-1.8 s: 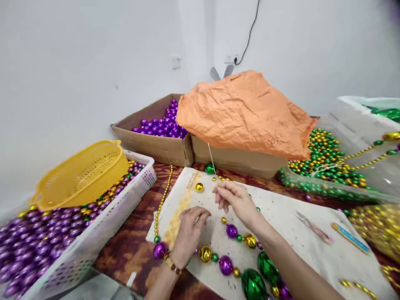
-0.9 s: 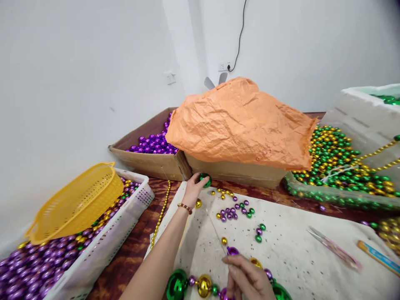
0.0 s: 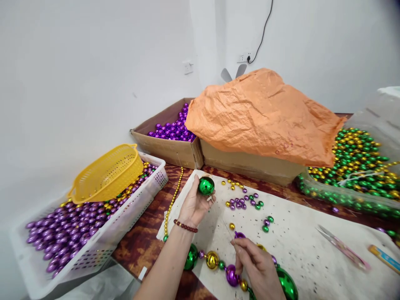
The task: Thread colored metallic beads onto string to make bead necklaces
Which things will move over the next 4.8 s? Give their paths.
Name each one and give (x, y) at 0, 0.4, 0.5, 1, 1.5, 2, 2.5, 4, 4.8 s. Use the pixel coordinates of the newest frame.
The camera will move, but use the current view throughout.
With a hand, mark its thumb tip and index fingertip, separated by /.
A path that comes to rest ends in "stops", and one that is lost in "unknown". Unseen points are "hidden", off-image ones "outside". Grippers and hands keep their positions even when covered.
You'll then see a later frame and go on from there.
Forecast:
large green metallic bead: (206, 186) (208, 190) (208, 192) (213, 203) (224, 221) (230, 228) (232, 224) (219, 226) (220, 214)
small purple bead: hidden hidden hidden hidden hidden hidden (232, 199) (202, 189) hidden
long thin beading needle: (226, 229) (221, 219) (221, 219) (220, 223) (227, 232) (232, 240) (227, 210) (213, 214) (226, 215)
left hand: (198, 175)/(208, 178) (199, 181)/(207, 177) (201, 185)/(207, 179) (205, 199)/(208, 190) (213, 205)/(218, 200) (229, 208)/(236, 204) (233, 201)/(234, 199) (201, 190)/(201, 186) (218, 196)/(220, 194)
right hand: (238, 246)/(230, 243) (234, 241)/(227, 241) (232, 239)/(225, 239) (224, 232)/(218, 226) (229, 233)/(228, 241) (234, 242)/(233, 250) (235, 240)/(234, 247) (226, 239)/(227, 250) (231, 215)/(228, 219)

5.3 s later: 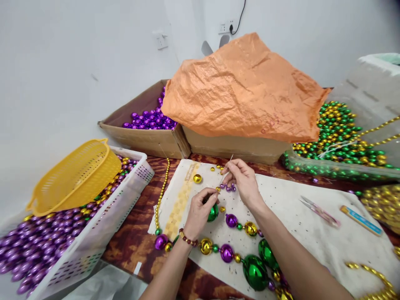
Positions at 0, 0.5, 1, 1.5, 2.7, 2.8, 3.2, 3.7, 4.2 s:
large green metallic bead: (212, 212) (212, 211) (218, 223) stops
medium gold metallic bead: (198, 178) (198, 178) (198, 178) (198, 179) (193, 174) (194, 174) (200, 182) (216, 204) (218, 205)
long thin beading needle: (227, 167) (231, 150) (225, 163) (210, 192) (213, 202) (212, 202) (211, 198) (211, 194) (210, 189)
left hand: (218, 194)/(220, 195) (217, 193)/(220, 194) (214, 204)/(217, 204) (199, 174)/(193, 176) (189, 172)/(194, 167) (190, 172)/(194, 167) (198, 182)/(202, 172) (226, 187)/(229, 183) (248, 188)/(251, 188)
right hand: (226, 168)/(224, 172) (226, 175)/(223, 177) (225, 188)/(220, 191) (218, 213)/(213, 214) (225, 215)/(219, 217) (224, 215)/(219, 217) (221, 210)/(216, 211) (222, 211)/(218, 216) (226, 213)/(221, 217)

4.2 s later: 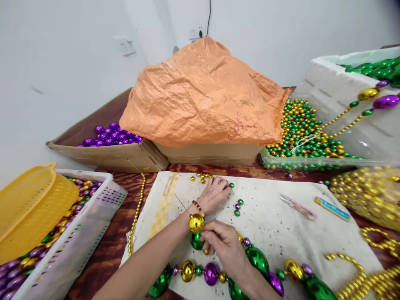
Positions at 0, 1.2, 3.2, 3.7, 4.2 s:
large green metallic bead: (197, 240) (197, 240) (189, 243) (185, 243) (184, 241)
medium gold metallic bead: (196, 223) (190, 220) (176, 227) (172, 229) (171, 224)
small green bead: hidden (166, 191) hidden (172, 223) (176, 213)
purple, green and gold bead necklace: (211, 273) (211, 273) (211, 281) (208, 282) (191, 266)
long thin beading needle: (184, 208) (179, 212) (261, 184) (268, 211) (268, 211)
left hand: (229, 196)/(233, 195) (157, 196)/(160, 186) (176, 213)/(181, 211) (168, 214)/(174, 216) unknown
right hand: (205, 232)/(199, 238) (198, 230)/(194, 230) (264, 189)/(263, 187) (203, 200)/(190, 194) (168, 204)/(167, 212)

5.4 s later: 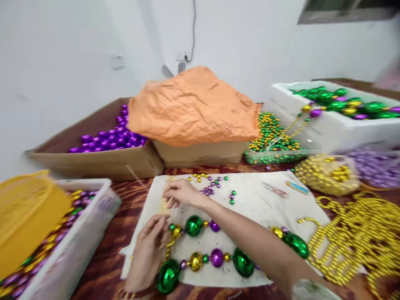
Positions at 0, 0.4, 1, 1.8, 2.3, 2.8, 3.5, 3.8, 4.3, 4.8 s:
purple, green and gold bead necklace: (217, 257) (216, 259) (214, 260) (210, 265) (208, 268) (210, 268) (213, 271) (213, 271) (215, 269) (215, 268)
pink-handled thread snips: (275, 190) (275, 187) (274, 182) (153, 213) (221, 189) (267, 195) (296, 213) stops
right hand: (166, 194)/(163, 200) (266, 179)/(266, 181) (280, 187)/(280, 186) (158, 213)/(173, 212) (226, 190)/(229, 192) (262, 196)/(266, 197) (168, 216)/(167, 220) (160, 225)/(158, 230) (148, 221)/(149, 225) (167, 223)/(167, 228)

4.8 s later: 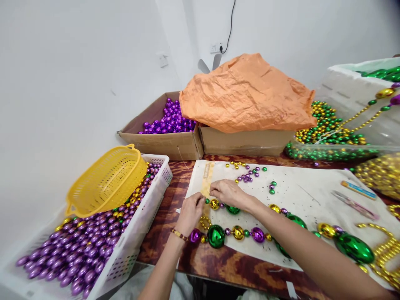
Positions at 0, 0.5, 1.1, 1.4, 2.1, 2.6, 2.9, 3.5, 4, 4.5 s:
large green metallic bead: (233, 208) (233, 208) (239, 209) (238, 210) (236, 212) (234, 214) (233, 208) (235, 215) (235, 216) (233, 213)
medium gold metallic bead: (214, 205) (217, 207) (220, 205) (221, 207) (222, 212) (217, 213) (216, 198) (215, 212) (216, 210) (219, 205)
small green bead: (208, 201) (212, 203) (211, 201) (212, 202) (215, 205) (212, 205) (210, 195) (208, 206) (210, 203) (212, 199)
left hand: (208, 199)/(204, 207) (207, 201)/(207, 205) (208, 199)/(208, 203) (208, 197)/(208, 202) (211, 199)/(213, 201) (211, 198)/(213, 198) (202, 193)/(203, 192) (197, 203)/(201, 196) (194, 199)/(198, 204) (198, 184)/(198, 187)
right hand: (213, 193)/(212, 197) (209, 196)/(206, 200) (211, 196)/(210, 198) (214, 201)/(209, 203) (212, 204)/(211, 205) (211, 201)/(211, 202) (217, 194)/(217, 197) (223, 201)/(225, 205) (221, 202)/(224, 206) (220, 184)/(217, 194)

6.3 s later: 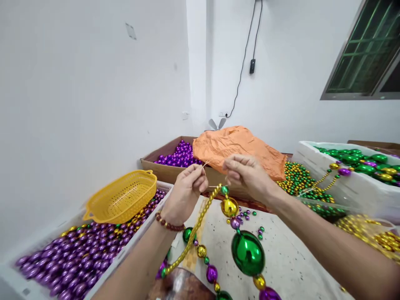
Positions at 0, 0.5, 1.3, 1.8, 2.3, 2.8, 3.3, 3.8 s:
large green metallic bead: (248, 253) (256, 230) (270, 238) (278, 199) (326, 125) outside outside (321, 266)
medium gold metallic bead: (229, 208) (248, 219) (265, 222) (299, 173) (373, 64) outside outside (328, 243)
small purple bead: (236, 223) hidden hidden hidden (344, 88) outside outside hidden
small green bead: (224, 191) (246, 212) (269, 215) (310, 161) outside outside hidden hidden
purple, green and gold bead necklace: (216, 267) (235, 267) (259, 266) (276, 251) (348, 235) outside outside outside
left hand: (205, 166)/(202, 174) (227, 173)/(229, 179) (260, 212)/(262, 217) (297, 176)/(290, 178) outside outside outside (344, 224)/(338, 224)
right hand: (227, 160)/(228, 169) (235, 192)/(241, 203) (257, 196)/(259, 203) (281, 152)/(289, 165) unknown

